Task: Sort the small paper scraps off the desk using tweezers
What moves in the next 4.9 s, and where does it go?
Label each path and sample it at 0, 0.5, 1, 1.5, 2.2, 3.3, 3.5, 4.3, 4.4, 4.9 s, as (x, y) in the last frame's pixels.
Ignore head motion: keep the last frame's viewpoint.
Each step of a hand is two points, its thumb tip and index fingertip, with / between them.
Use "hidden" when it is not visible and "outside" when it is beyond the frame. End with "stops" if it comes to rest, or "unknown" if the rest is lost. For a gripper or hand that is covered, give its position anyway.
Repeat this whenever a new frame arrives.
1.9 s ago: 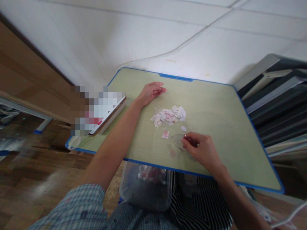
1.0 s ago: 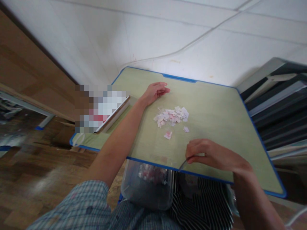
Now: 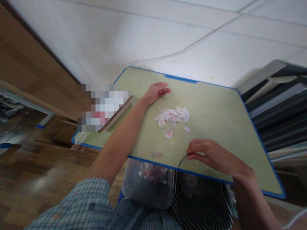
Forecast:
clear plastic protractor: (186, 160) (169, 140) (154, 152) (153, 155) (161, 156) (185, 131) (183, 131) (183, 131) (182, 133) (185, 133)
pink paper scrap: (168, 134) (168, 134) (168, 134) (168, 134) (168, 134) (168, 134) (168, 134) (170, 133) (170, 135) (170, 141)
left hand: (167, 85)/(168, 86) (166, 85)/(168, 86) (165, 85)/(168, 85) (166, 85)/(168, 85) (166, 85)/(168, 86) (166, 87)/(167, 86) (167, 92)/(169, 90) (165, 87)/(166, 86) stops
right hand: (186, 156)/(187, 161) (170, 140)/(168, 142) (155, 147)/(154, 151) (155, 153)/(154, 157) (162, 155)/(160, 158) (187, 129)/(184, 124) (186, 128)/(181, 124) (186, 129)/(180, 127) stops

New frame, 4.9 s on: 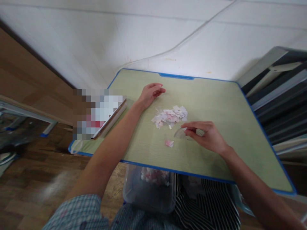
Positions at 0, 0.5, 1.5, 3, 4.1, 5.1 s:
clear plastic protractor: (183, 134) (182, 136) (199, 153) (200, 130) (199, 129) (202, 138)
small white paper scrap: (185, 131) (185, 131) (185, 131) (188, 134) (189, 132) (193, 144)
right hand: (185, 130)/(180, 129) (183, 132)/(178, 131) (197, 148)/(191, 150) (201, 128)/(197, 125) (204, 124)/(198, 122) (203, 134)/(197, 134)

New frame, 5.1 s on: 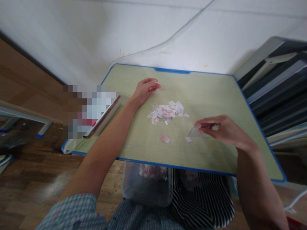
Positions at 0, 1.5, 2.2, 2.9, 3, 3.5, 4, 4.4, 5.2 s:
clear plastic protractor: (198, 132) (201, 156) (196, 118) (179, 137) (178, 137) (179, 139) (189, 147) (191, 155) (198, 126)
white paper scrap: (166, 140) (166, 140) (166, 140) (166, 140) (166, 140) (168, 142) (179, 153) (188, 164) hidden
small white paper scrap: (189, 139) (198, 167) hidden hidden hidden hidden hidden hidden hidden
right hand: (199, 129)/(193, 129) (199, 152)/(198, 155) (195, 117)/(193, 113) (180, 134)/(175, 131) (179, 134)/(174, 132) (179, 136)/(174, 136) (187, 143)/(182, 143) (189, 150)/(185, 152) (196, 123)/(195, 120)

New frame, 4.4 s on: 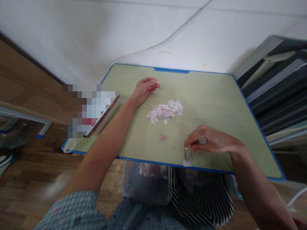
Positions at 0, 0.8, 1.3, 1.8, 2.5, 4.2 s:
clear plastic protractor: (190, 153) (197, 125) (161, 130) (180, 137) (147, 150) (156, 126)
pink paper scrap: (163, 138) (163, 138) (163, 138) (163, 138) (152, 155) hidden
left hand: (156, 81)/(156, 81) (155, 81)/(156, 81) (155, 82)/(156, 81) (155, 82)/(156, 81) (155, 81)/(156, 81) (185, 173)/(200, 157)
right hand: (188, 149)/(184, 150) (195, 122)/(195, 119) (162, 128)/(158, 124) (179, 131)/(177, 127) (147, 148)/(141, 143) (157, 123)/(154, 120)

